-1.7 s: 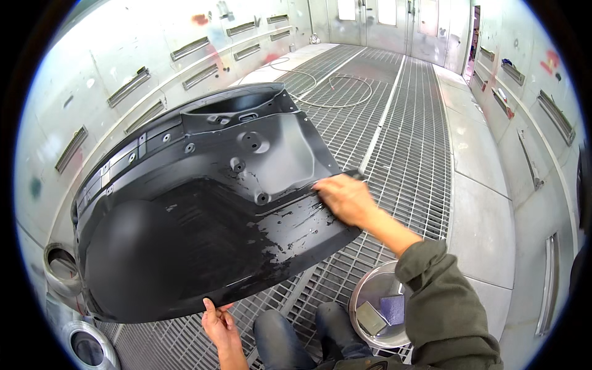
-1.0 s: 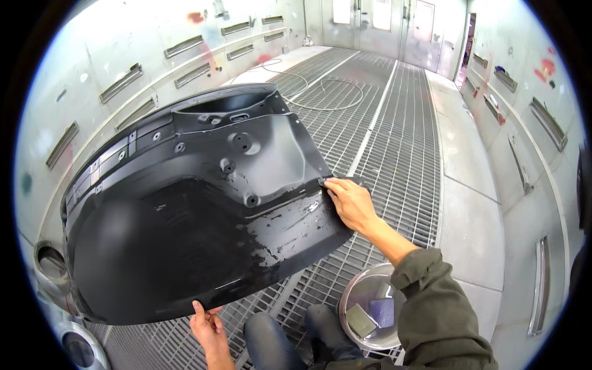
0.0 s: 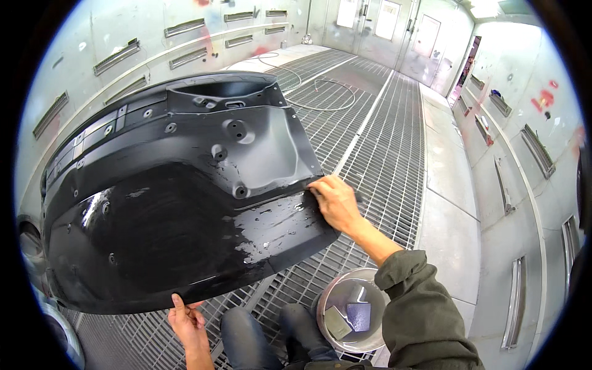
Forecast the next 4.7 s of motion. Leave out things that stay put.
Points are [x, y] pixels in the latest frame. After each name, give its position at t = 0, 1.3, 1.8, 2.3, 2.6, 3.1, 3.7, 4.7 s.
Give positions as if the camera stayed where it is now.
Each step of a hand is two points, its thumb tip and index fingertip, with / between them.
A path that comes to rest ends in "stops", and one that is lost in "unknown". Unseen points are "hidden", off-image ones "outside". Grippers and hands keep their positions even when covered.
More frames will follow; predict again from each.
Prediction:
dark sandpaper sheet: [337, 191] [254, 216] [288, 205] [217, 163] [260, 215] [210, 243] [241, 227] [315, 187]
left hand: [167, 291]/[187, 299] [174, 291]/[196, 299] [176, 290]/[199, 300] [176, 288]/[198, 298] [168, 289]/[188, 297] [172, 287]/[190, 294] [172, 287]/[191, 293] [171, 278]/[187, 291]
right hand: [314, 192]/[312, 186] [253, 220]/[243, 207] [281, 211]/[268, 202] [184, 186]/[180, 166] [244, 237]/[239, 206] [184, 298]/[178, 255] [204, 273]/[219, 222] [278, 185]/[309, 164]

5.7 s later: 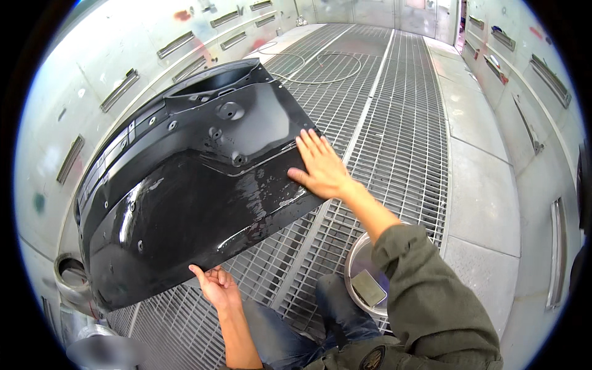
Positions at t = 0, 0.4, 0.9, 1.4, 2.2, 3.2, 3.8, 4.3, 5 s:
dark sandpaper sheet: [313, 148] [249, 180] [223, 179] [294, 156] [316, 172] [317, 148] [287, 166] [297, 159] [207, 229]
right hand: [288, 172]/[301, 135] [227, 225]/[233, 178] [192, 214]/[209, 170] [255, 181]/[281, 142] [296, 200]/[317, 163] [287, 171]/[311, 136] [257, 204]/[275, 158] [269, 201]/[283, 156] [210, 280]/[197, 236]

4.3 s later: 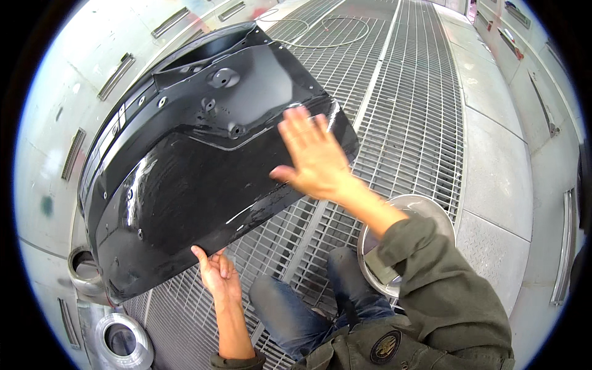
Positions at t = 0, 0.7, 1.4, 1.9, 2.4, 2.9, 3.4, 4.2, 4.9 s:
dark sandpaper sheet: [303, 125] [205, 210] [260, 157] [232, 183] [234, 180] [247, 173] [342, 129] [340, 108] [335, 109]
right hand: [273, 174]/[287, 122] [212, 265]/[195, 219] [263, 221]/[257, 165] [238, 248]/[220, 193] [234, 245]/[218, 191] [240, 228]/[239, 173] [327, 151]/[343, 120] [321, 118]/[334, 95] [306, 136]/[329, 98]

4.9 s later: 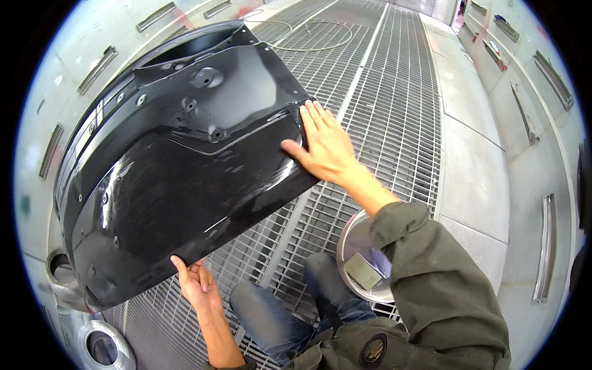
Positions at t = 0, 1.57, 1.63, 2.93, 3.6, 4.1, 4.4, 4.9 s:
dark sandpaper sheet: [313, 118] [296, 172] [263, 182] [177, 264] [324, 160] [246, 196] [299, 177] [303, 175]
left hand: [169, 260]/[192, 254] [169, 259]/[196, 257] [170, 258]/[199, 257] [141, 277]/[162, 279] [138, 279]/[152, 269] stops
right hand: [283, 145]/[307, 107] [288, 216]/[279, 168] [268, 233]/[258, 184] [196, 279]/[175, 263] [328, 185]/[325, 151] [260, 226]/[246, 197] [307, 197]/[294, 172] [315, 192]/[302, 168]

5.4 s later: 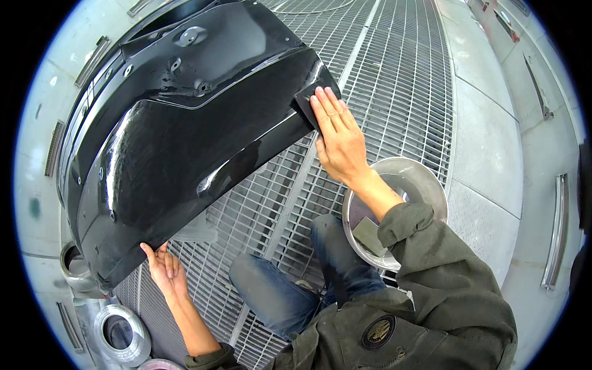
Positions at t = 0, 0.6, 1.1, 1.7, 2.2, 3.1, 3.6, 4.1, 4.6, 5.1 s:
dark sandpaper sheet: [314, 105] [334, 99] [331, 98] [240, 149] [199, 180] [317, 60] [293, 69] [306, 56] [274, 100] [239, 142]
left hand: [139, 247]/[157, 239] [141, 246]/[156, 236] [140, 244]/[155, 235] [143, 243]/[159, 234] [158, 229]/[185, 217] [163, 225]/[186, 217] [163, 230]/[189, 217] [161, 230]/[183, 219] [157, 236]/[179, 224] [158, 237]/[183, 224]
right hand: [318, 134]/[315, 98] [313, 126]/[337, 95] [312, 122]/[338, 91] [251, 194]/[239, 149] [208, 229]/[190, 181] [296, 83]/[322, 49] [259, 113]/[283, 61] [284, 82]/[305, 45] [265, 150]/[280, 92] [251, 194]/[236, 140]

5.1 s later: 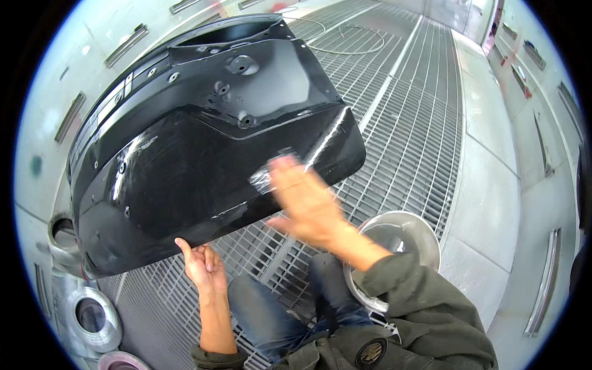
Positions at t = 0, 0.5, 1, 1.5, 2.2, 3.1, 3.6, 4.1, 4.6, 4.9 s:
dark sandpaper sheet: [274, 174] [313, 134] [355, 125] [252, 140] [175, 179] [161, 133] [148, 135] [208, 118] [190, 120] [264, 145]
left hand: [173, 241]/[200, 235] [179, 236]/[209, 232] [184, 233]/[216, 229] [201, 233]/[239, 233] [205, 231]/[227, 237] [209, 230]/[232, 236] [207, 229]/[233, 235] [205, 235]/[229, 241] [196, 239]/[213, 243] [192, 241]/[207, 249]
right hand: [274, 223]/[273, 172] [301, 176]/[315, 129] [341, 143]/[360, 110] [251, 182]/[250, 127] [190, 207]/[168, 176] [158, 164]/[159, 122] [145, 175]/[145, 130] [213, 132]/[204, 109] [188, 137]/[190, 112] [276, 161]/[259, 135]

